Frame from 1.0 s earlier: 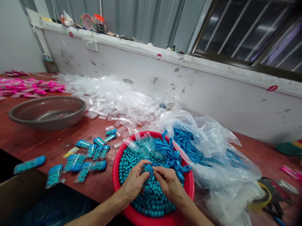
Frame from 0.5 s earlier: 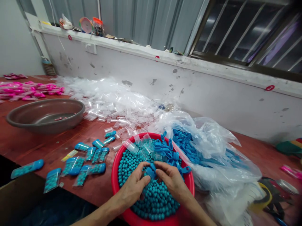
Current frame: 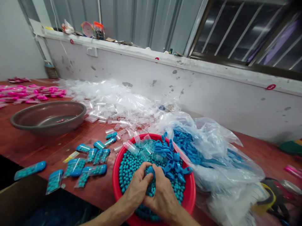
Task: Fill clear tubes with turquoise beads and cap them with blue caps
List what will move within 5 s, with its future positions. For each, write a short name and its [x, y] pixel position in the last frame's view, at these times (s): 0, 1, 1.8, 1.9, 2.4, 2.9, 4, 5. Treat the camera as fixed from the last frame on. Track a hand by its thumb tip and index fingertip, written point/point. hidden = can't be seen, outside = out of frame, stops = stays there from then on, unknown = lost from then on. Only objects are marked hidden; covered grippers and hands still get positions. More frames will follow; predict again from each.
clear bead tube with blue cap: [150, 178] [100, 174] stops
blue cap: hidden hidden [164, 169] [164, 169] [165, 171] [166, 174] [160, 169] [154, 171]
left hand: [153, 174]/[155, 168] [143, 160]/[148, 159] [162, 182]/[163, 178] [163, 181]/[162, 177] [156, 173]/[156, 168] unknown
right hand: [143, 192]/[149, 165] [151, 175]/[147, 174] [167, 174]/[162, 167] [168, 174]/[163, 167] [168, 193]/[163, 195] [165, 180]/[164, 179] [165, 171]/[159, 165] [162, 180]/[154, 169]

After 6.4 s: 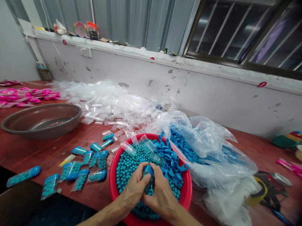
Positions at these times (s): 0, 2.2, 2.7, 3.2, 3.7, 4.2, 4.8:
clear bead tube: [149, 181] hidden hidden hidden [65, 186] stops
blue cap: [149, 169] hidden hidden hidden [75, 177] stops
clear bead tube: hidden hidden hidden [143, 164] [145, 171] [144, 177] [144, 177]
blue cap: hidden hidden hidden hidden [154, 164] [149, 168] [147, 169]

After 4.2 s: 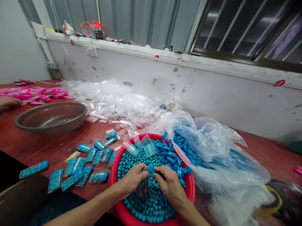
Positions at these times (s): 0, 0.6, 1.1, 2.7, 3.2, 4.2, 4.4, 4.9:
clear bead tube: [145, 177] [145, 178] [144, 179] hidden [98, 159] stops
blue cap: [151, 169] [149, 170] [148, 172] hidden [100, 152] stops
clear bead tube: hidden hidden hidden hidden [151, 172] [151, 165] [148, 165] [145, 165]
left hand: [152, 172]/[149, 174] [149, 173]/[148, 165] [149, 176]/[150, 169] unknown
right hand: [156, 174]/[152, 171] [154, 174]/[149, 175] [152, 179]/[149, 185] [171, 172]/[165, 164] [155, 175]/[151, 163] [165, 181]/[162, 182] [165, 175]/[166, 177] [153, 173]/[152, 165]

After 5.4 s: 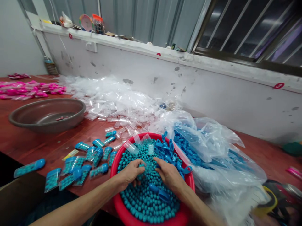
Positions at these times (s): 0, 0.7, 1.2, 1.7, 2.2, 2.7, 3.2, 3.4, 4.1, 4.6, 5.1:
clear bead tube: [142, 171] [144, 173] [145, 172] [145, 172] [147, 175] [147, 176] [148, 178] [150, 178] [114, 176] [85, 174] [85, 174]
blue cap: hidden [150, 164] [150, 163] [150, 164] [150, 169] [151, 170] [149, 167] [151, 167] [120, 174] [89, 181] [89, 181]
clear bead tube: hidden hidden hidden hidden hidden hidden hidden hidden [147, 167] [150, 172] [153, 177]
left hand: [148, 168]/[147, 168] [152, 169]/[151, 166] [152, 170]/[149, 160] [152, 170]/[150, 159] [152, 174]/[152, 166] [152, 173]/[152, 167] [151, 173]/[154, 164] [151, 172]/[154, 164] [118, 154]/[121, 147] [147, 175]/[146, 175] [164, 178]/[160, 175]
right hand: [156, 169]/[151, 158] [151, 165]/[147, 164] [154, 166]/[148, 169] [154, 170]/[152, 180] [153, 176]/[151, 185] [156, 169]/[154, 157] [142, 189]/[148, 162] [142, 186]/[147, 165] [155, 191]/[154, 183] [166, 186]/[164, 185] [171, 168]/[169, 162]

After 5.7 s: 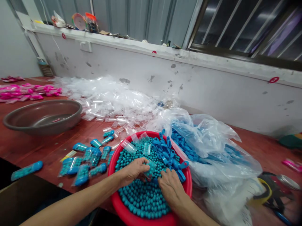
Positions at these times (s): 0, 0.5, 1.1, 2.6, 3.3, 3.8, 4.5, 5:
clear bead tube: [150, 169] [147, 173] [148, 173] [149, 179] [112, 180] [85, 181] stops
blue cap: [161, 164] [153, 166] [151, 166] [148, 170] [111, 178] [80, 185] stops
clear bead tube: [147, 149] [147, 149] [147, 149] [147, 149] [147, 148] [145, 167] [153, 167] [149, 168]
left hand: [152, 167]/[151, 167] [153, 171]/[151, 170] [153, 170]/[151, 160] [154, 172]/[154, 171] [121, 156]/[124, 148] [144, 171]/[145, 171] [158, 170]/[156, 168] [152, 166]/[153, 164]
right hand: [163, 181]/[159, 186] [158, 169]/[153, 168] [156, 169]/[151, 170] [142, 196]/[146, 161] [150, 153]/[147, 143] [151, 169]/[146, 162] [167, 174]/[163, 166] [169, 162]/[163, 155]

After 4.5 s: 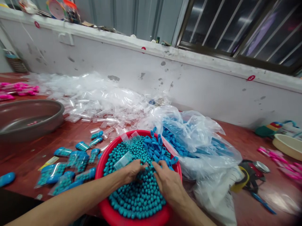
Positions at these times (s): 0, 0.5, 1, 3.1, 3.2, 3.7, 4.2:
clear bead tube: [143, 167] [139, 169] hidden [136, 172] [137, 175] [139, 179] [140, 174]
blue cap: hidden hidden [156, 164] [140, 164] [140, 165] [139, 168] [141, 164]
left hand: [149, 169]/[148, 167] [143, 166]/[145, 163] unknown
right hand: [158, 172]/[154, 164] [160, 160]/[154, 154] [158, 160]/[155, 153] [133, 190]/[139, 157] [133, 191]/[141, 158] [135, 189]/[139, 162] [141, 185]/[145, 154]

